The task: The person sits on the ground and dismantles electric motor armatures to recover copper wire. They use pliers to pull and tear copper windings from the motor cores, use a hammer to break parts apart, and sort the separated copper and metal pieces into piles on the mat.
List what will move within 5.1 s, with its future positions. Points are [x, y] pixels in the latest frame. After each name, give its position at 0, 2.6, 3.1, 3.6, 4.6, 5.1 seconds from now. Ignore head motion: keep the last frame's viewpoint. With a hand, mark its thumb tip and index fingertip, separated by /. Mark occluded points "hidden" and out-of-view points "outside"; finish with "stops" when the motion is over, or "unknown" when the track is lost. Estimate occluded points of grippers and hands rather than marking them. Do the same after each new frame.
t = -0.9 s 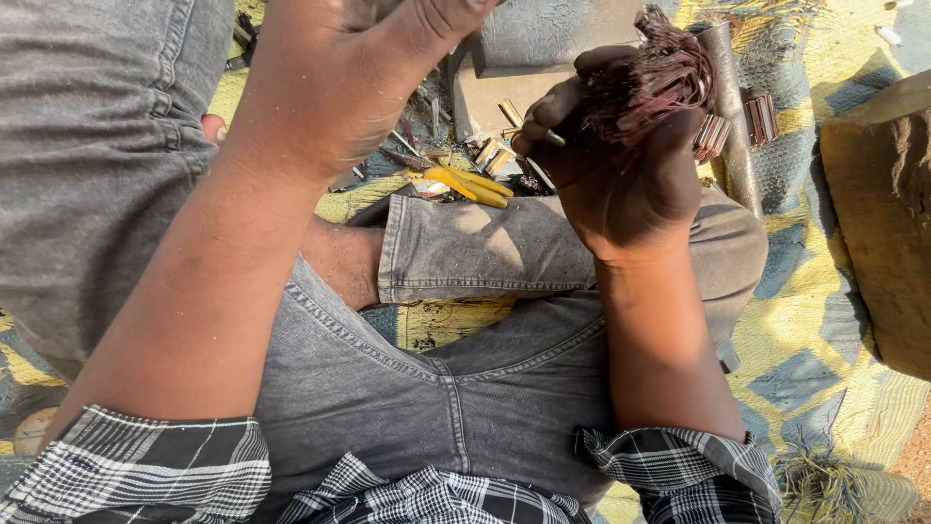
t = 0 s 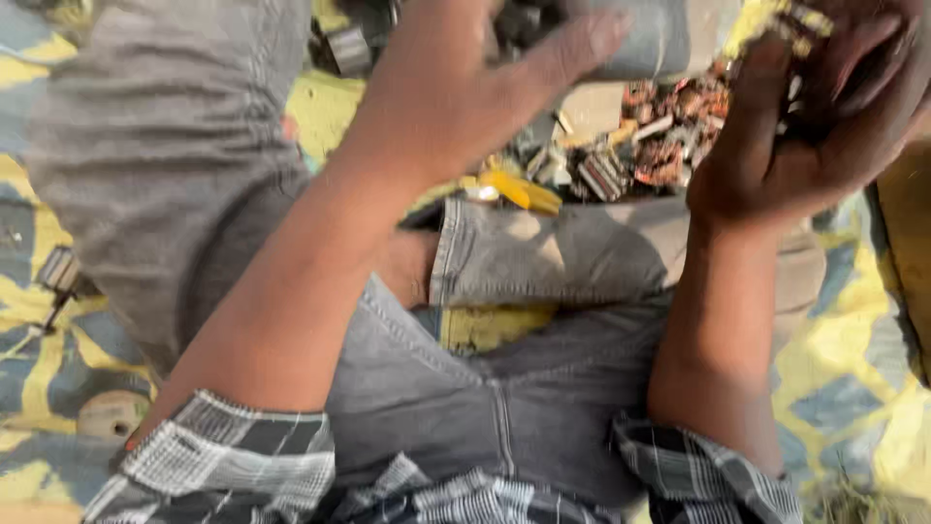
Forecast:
bundle of dark copper wire: [851, 61] [654, 55] [718, 39] [868, 46] hidden hidden
left hand: [618, 58]/[608, 1] [510, 115]/[514, 29] [520, 74]/[505, 13] [672, 104]/outside [529, 64]/[529, 48] [559, 114]/[530, 85]
right hand: [734, 41]/[818, 7] [676, 36]/[699, 47] [677, 23]/outside outside [894, 86]/[921, 83] [616, 156]/[629, 120]

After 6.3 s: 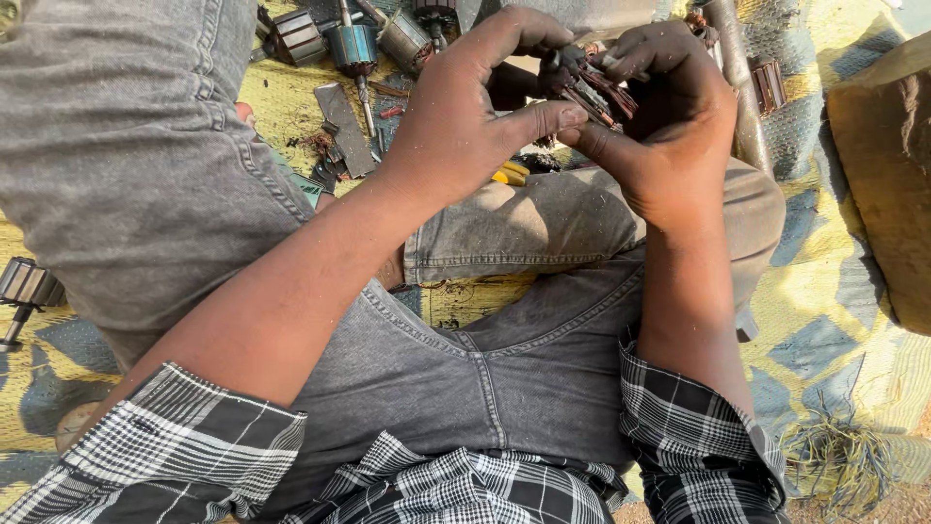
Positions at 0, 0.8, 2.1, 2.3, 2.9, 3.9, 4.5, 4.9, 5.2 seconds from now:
armature core with red and white strips: [589, 87] [536, 89] [561, 134] hidden hidden [516, 117] stops
brown slotted armature core: [767, 86] [767, 86] [795, 69] [840, 47] [756, 24] [466, 116] stops
armature core with pale blue strips: [718, 60] [718, 60] [718, 60] [718, 60] hidden hidden [527, 30] outside outside
left hand: [581, 123]/[566, 42] [532, 118]/[512, 64] [549, 182]/[561, 128] [548, 176]/[559, 124] [528, 167]/[543, 116] unknown
right hand: [581, 132]/[637, 79] [529, 135]/[560, 120] [773, 65]/[830, 40] [804, 24]/[843, 9] [709, 40]/outside [436, 175]/[430, 154] [599, 211]/[604, 187] [722, 323]/[789, 310] [771, 314]/[805, 309]

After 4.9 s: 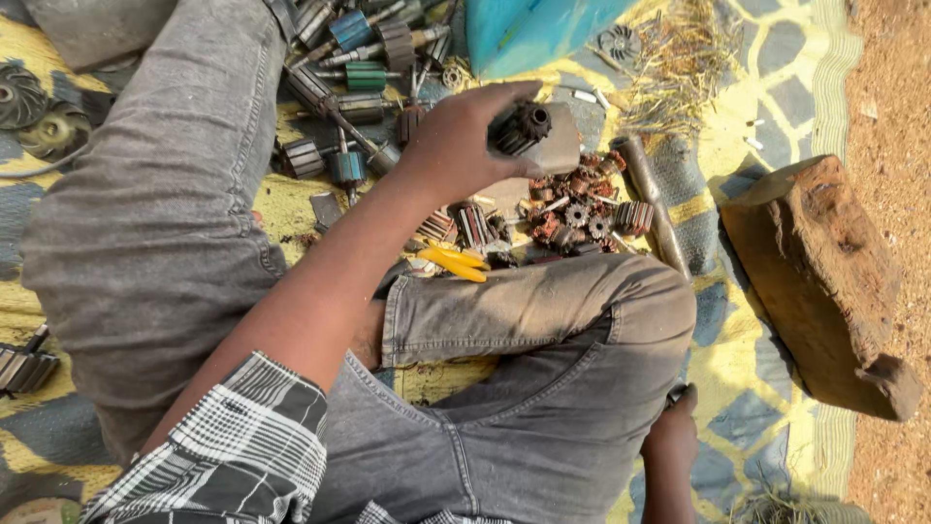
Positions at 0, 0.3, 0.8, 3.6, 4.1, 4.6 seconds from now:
yellow-handled pliers: [445, 259] [445, 259] [445, 259] [445, 259] [440, 253] [498, 231]
hammer: [678, 396] [694, 399] [641, 135] [672, 431] [670, 412] [670, 412]
armature core with pale blue strips: [519, 128] [519, 133] [519, 131] hidden hidden [483, 118]
left hand: [538, 170]/[532, 93] [533, 171]/[523, 112] [532, 175]/[525, 110] unknown
right hand: [657, 394]/[709, 380] [693, 384]/[720, 379] [642, 173]/[701, 102] [682, 392]/[712, 384] [479, 274]/[498, 266] [490, 257]/[483, 229]

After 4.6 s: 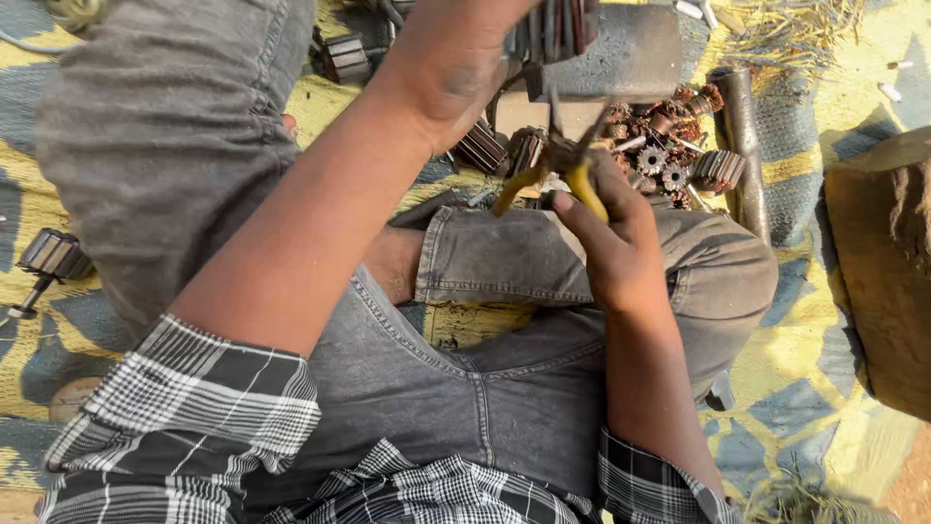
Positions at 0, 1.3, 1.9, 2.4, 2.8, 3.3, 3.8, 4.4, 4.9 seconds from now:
yellow-handled pliers: [560, 163] [555, 164] [512, 201] [661, 151] [552, 174] [524, 196] [696, 178] [625, 150] [585, 144]
armature core with pale blue strips: [553, 26] [477, 72] [486, 82] [482, 61] [497, 60] [509, 77] [479, 45] [558, 166] [503, 68]
left hand: outside outside/[494, 35] outside/[525, 62] outside/[510, 1] [484, 19]/[511, 6] [506, 27]/[524, 53] [471, 24]/[493, 39] [553, 166]/[545, 140] [473, 39]/[476, 65]
right hand: [542, 195]/[537, 162] [545, 209]/[554, 176] [520, 234]/[508, 239] [634, 194]/[597, 169] [536, 215]/[540, 184] [545, 226]/[513, 251] [634, 209]/[614, 197] [565, 198]/[567, 186] [548, 164]/[544, 149]

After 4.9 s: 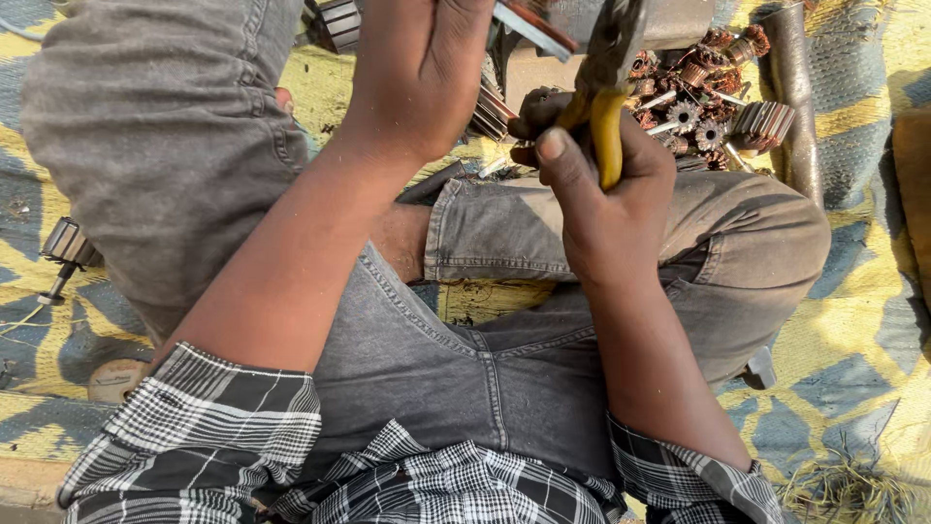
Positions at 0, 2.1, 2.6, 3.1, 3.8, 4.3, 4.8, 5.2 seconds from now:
yellow-handled pliers: [601, 95] [574, 126] [514, 174] [656, 115] [630, 96] [629, 151] [569, 156] [585, 148]
armature core with pale blue strips: [509, 15] hidden hidden hidden [569, 134] [520, 36] [513, 27] [549, 32]
right hand: [563, 123]/[560, 107] [542, 181]/[563, 152] [547, 198]/[519, 229] [550, 145]/[575, 126] [595, 136]/[595, 123] [602, 191]/[606, 170] [572, 221]/[571, 195] [550, 205]/[575, 180]

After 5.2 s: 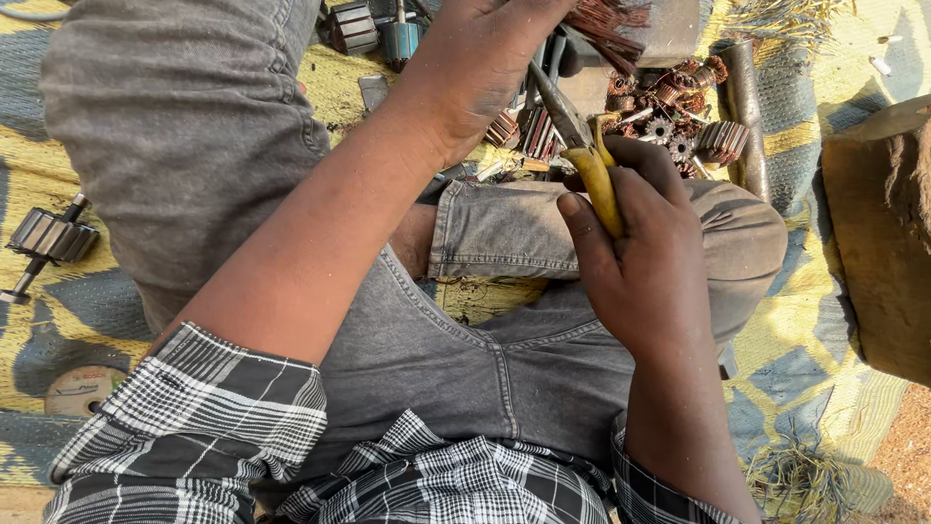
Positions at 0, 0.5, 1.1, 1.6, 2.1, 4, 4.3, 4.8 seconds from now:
yellow-handled pliers: [585, 153] [569, 220] [572, 181] [620, 168] [655, 181] [637, 210] [616, 190] [564, 192]
armature core with pale blue strips: [554, 48] [590, 46] [577, 34] [603, 65] [570, 49] [507, 6] [540, 64] [545, 65]
left hand: outside/[577, 3] [577, 3]/[583, 31] [564, 1]/[562, 23] [601, 3]/[624, 25] outside/[583, 14] outside outside outside/[591, 42]
right hand: [553, 204]/[574, 182] [598, 205]/[569, 251] [567, 223]/[524, 219] [575, 203]/[566, 209] [553, 198]/[574, 178] [592, 231]/[598, 224] [603, 234]/[615, 209] [530, 224]/[529, 239]

